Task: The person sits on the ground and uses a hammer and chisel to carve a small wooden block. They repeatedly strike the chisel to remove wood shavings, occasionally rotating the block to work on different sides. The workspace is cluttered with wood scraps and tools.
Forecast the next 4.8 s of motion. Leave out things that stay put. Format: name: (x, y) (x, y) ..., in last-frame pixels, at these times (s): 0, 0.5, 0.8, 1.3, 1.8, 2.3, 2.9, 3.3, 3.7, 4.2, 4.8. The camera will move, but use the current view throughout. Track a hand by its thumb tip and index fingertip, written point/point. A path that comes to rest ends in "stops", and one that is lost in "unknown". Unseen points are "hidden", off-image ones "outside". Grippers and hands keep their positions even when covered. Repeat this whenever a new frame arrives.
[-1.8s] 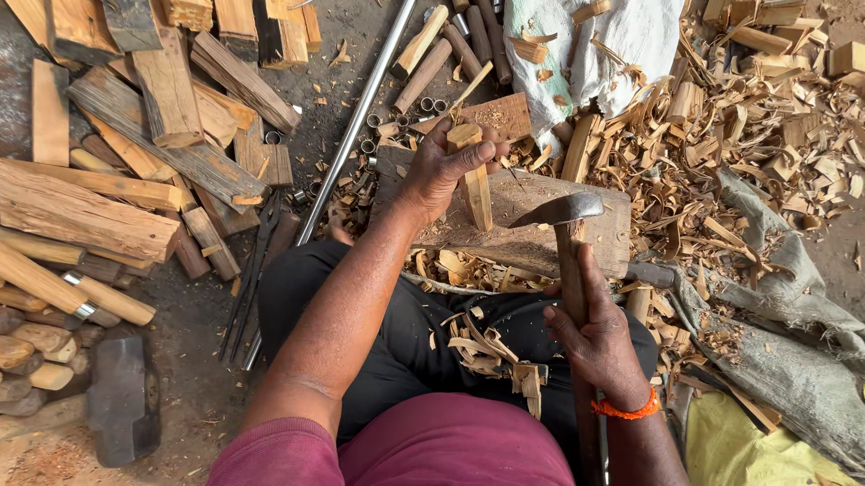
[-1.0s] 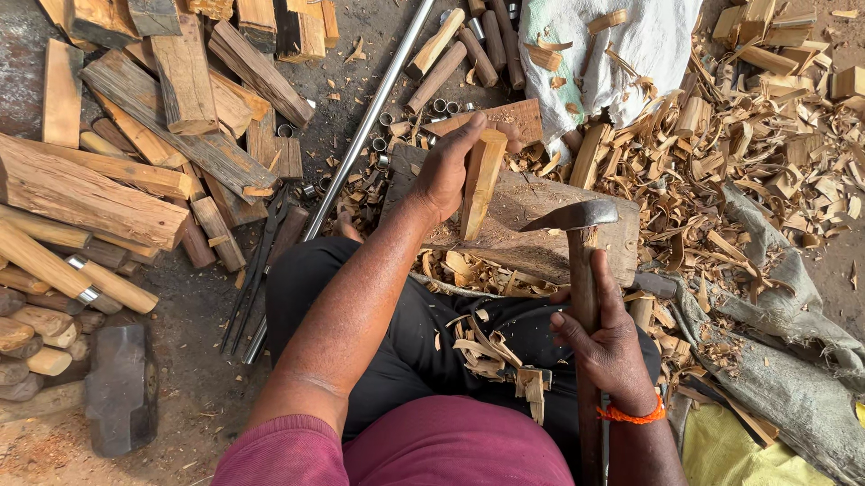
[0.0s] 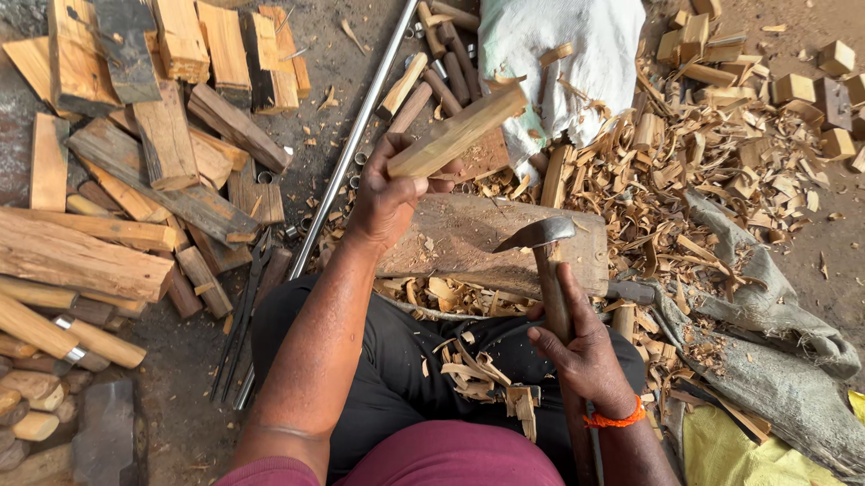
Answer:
small faceted wooden block: (457, 132) (477, 158) (461, 185) (471, 218) (457, 219) (458, 227) (461, 232) (457, 235) (462, 225) stops
adze-like hammer with wooden handle: (551, 286) (548, 281) (549, 285) (551, 280) (581, 271) (581, 287) (618, 279) (561, 255) (533, 259) (560, 273) (540, 261)
left hand: (418, 176)/(421, 143) (446, 200)/(465, 152) (477, 222)/(487, 175) (469, 192)/(474, 188) (467, 167)/(475, 188) (469, 176)/(474, 200) (475, 185)/(481, 207) (473, 180)/(478, 202) (475, 170)/(479, 196) stops
right hand: (532, 334)/(564, 263) (528, 330)/(558, 261) (528, 330)/(559, 259) (534, 333)/(565, 263) (564, 332)/(591, 243) (564, 349)/(601, 255) (575, 341)/(640, 245) (553, 326)/(589, 236) (531, 326)/(553, 234) (537, 330)/(571, 236) (531, 323)/(553, 234)

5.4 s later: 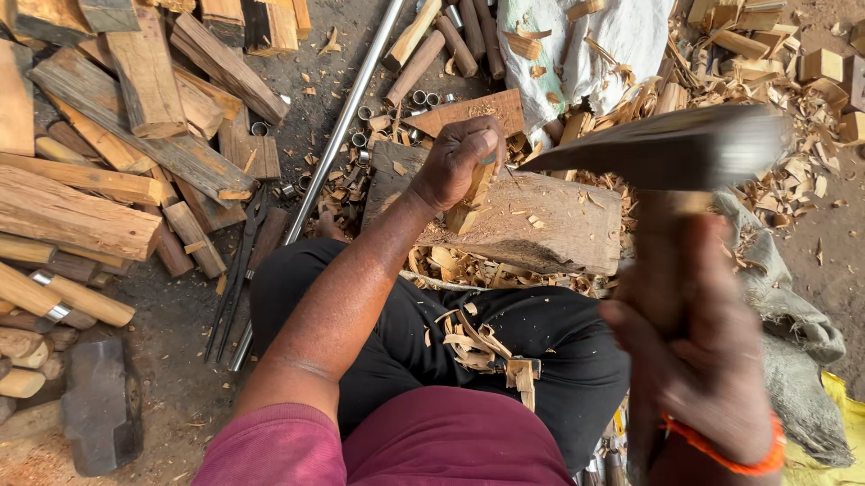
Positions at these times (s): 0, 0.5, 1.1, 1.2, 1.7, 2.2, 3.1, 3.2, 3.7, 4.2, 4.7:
adze-like hammer with wooden handle: (662, 250) (660, 242) (725, 276) (640, 269) (642, 267) (632, 277) (617, 262) (574, 260) (552, 253) (594, 258) (592, 241)
left hand: (489, 137)/(494, 163) (488, 135)/(490, 161) (493, 135)/(493, 157) (493, 136)/(493, 158) (483, 127)/(490, 149) (480, 122)/(487, 148) (469, 120)/(478, 139) (473, 118)/(480, 137) (487, 128)/(495, 154) (489, 126)/(488, 154) (495, 137)/(493, 161)
right hand: (618, 327)/(710, 237) (612, 309)/(693, 214) (651, 328)/(790, 256) (568, 312)/(632, 232) (578, 311)/(668, 231) (578, 311)/(623, 224) (576, 312)/(638, 234) (545, 309)/(584, 228) (538, 310)/(566, 230) (575, 309)/(618, 231) (565, 296)/(622, 212)

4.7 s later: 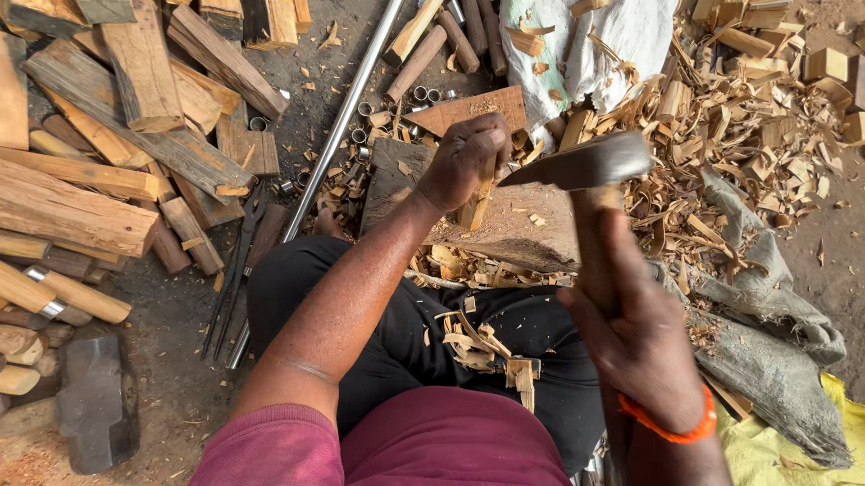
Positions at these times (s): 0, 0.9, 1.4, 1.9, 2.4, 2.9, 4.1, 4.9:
small faceted wooden block: (478, 190) (473, 178) (463, 182) (461, 184) (474, 196) (482, 196) stops
adze-like hammer with wooden handle: (595, 240) (534, 253) (539, 269) (541, 270) (649, 277) (736, 302) (547, 248) (625, 281)
left hand: (496, 134)/(494, 159) (483, 122)/(486, 148) (462, 108)/(480, 140) (471, 118)/(475, 143) (496, 141)/(494, 163) (507, 152)/(505, 163) (504, 143)/(500, 161) (506, 142)/(504, 158)
right hand: (567, 296)/(625, 211) (527, 303)/(546, 228) (528, 308)/(551, 248) (527, 308)/(553, 241) (576, 313)/(640, 234) (633, 328)/(711, 254) (532, 291)/(549, 209) (579, 313)/(635, 240)

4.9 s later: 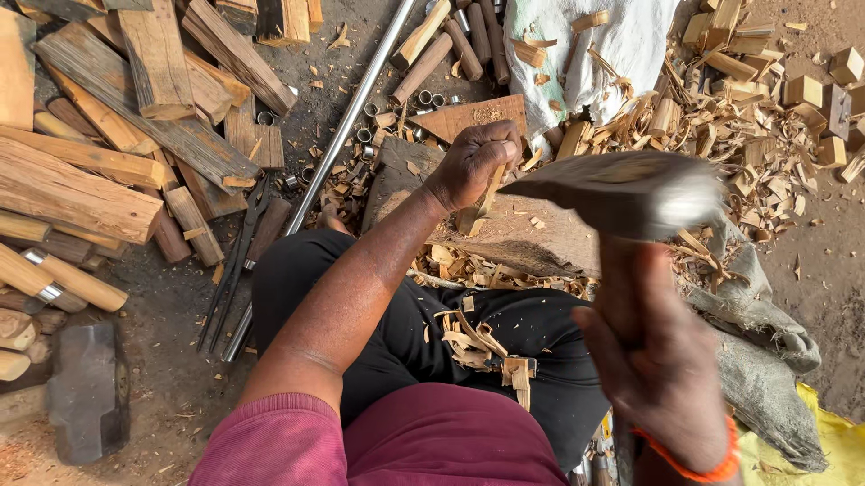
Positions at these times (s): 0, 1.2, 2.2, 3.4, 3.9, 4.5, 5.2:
small faceted wooden block: (482, 196) (481, 188) (471, 49) (459, 178) (466, 185) stops
adze-like hammer with wooden handle: (624, 281) (529, 261) (547, 263) (557, 265) (604, 254) (535, 244) (605, 249)
left hand: (508, 147)/(505, 163) (496, 134)/(494, 153) (437, 92)/(441, 88) (466, 120)/(484, 139) (476, 132)/(487, 157) (473, 128)/(485, 149) (479, 136)/(488, 158)
right hand: (579, 312)/(635, 241) (520, 312)/(536, 240) (528, 299)/(562, 240) (535, 303)/(572, 237) (561, 296)/(621, 210) (516, 287)/(544, 205) (568, 301)/(634, 218)

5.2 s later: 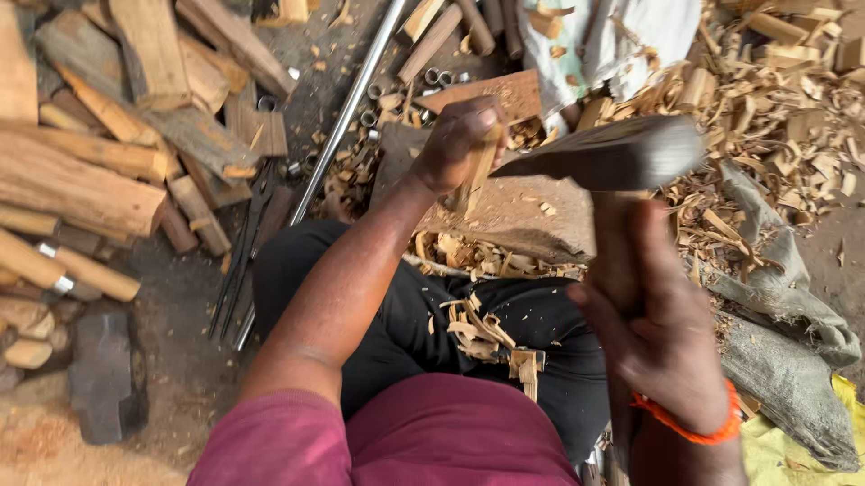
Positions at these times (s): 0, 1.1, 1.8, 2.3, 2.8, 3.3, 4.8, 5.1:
adze-like hammer with wooden handle: (618, 240) (646, 262) (578, 239) (587, 229) (558, 240) (585, 228) (558, 240) (520, 240)
left hand: (487, 118)/(497, 141) (485, 114)/(497, 135) (471, 105)/(493, 123) (481, 117)/(494, 142) (479, 108)/(495, 136) (486, 114)/(497, 138) (480, 98)/(497, 124) (486, 101)/(499, 129)
right hand: (578, 294)/(649, 208) (594, 296)/(674, 220) (557, 291)/(593, 212) (563, 283)/(613, 198) (545, 291)/(566, 214) (565, 285)/(604, 202) (548, 289)/(580, 214) (518, 284)/(540, 204)

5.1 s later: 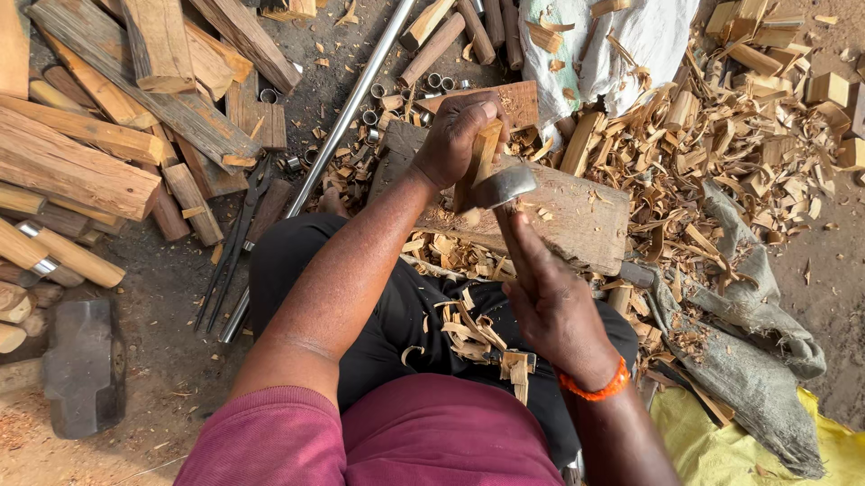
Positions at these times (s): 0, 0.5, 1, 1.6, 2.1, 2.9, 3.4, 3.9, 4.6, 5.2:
small faceted wooden block: (477, 162) (472, 163) (468, 152) (481, 176) (486, 179) (484, 180) (487, 180) stops
adze-like hammer with wooden handle: (518, 243) (520, 249) (551, 259) (726, 265) (816, 263) (590, 221) (578, 226) (565, 229) (674, 253) (742, 267)
left hand: (488, 107)/(498, 134) (480, 92)/(494, 120) (475, 77)/(491, 101) (495, 125)/(505, 145) (503, 131)/(510, 149) (501, 128)/(505, 149) (504, 127)/(502, 151) (505, 126)/(507, 144) (502, 121)/(510, 142) (507, 121)/(513, 140)
right hand: (513, 286)/(540, 208) (510, 287)/(527, 214) (531, 299)/(568, 236) (645, 309)/(774, 214) (659, 303)/(807, 213) (557, 263)/(621, 165) (544, 265)/(594, 166) (545, 277)/(578, 194) (617, 309)/(709, 242) (652, 321)/(796, 261)

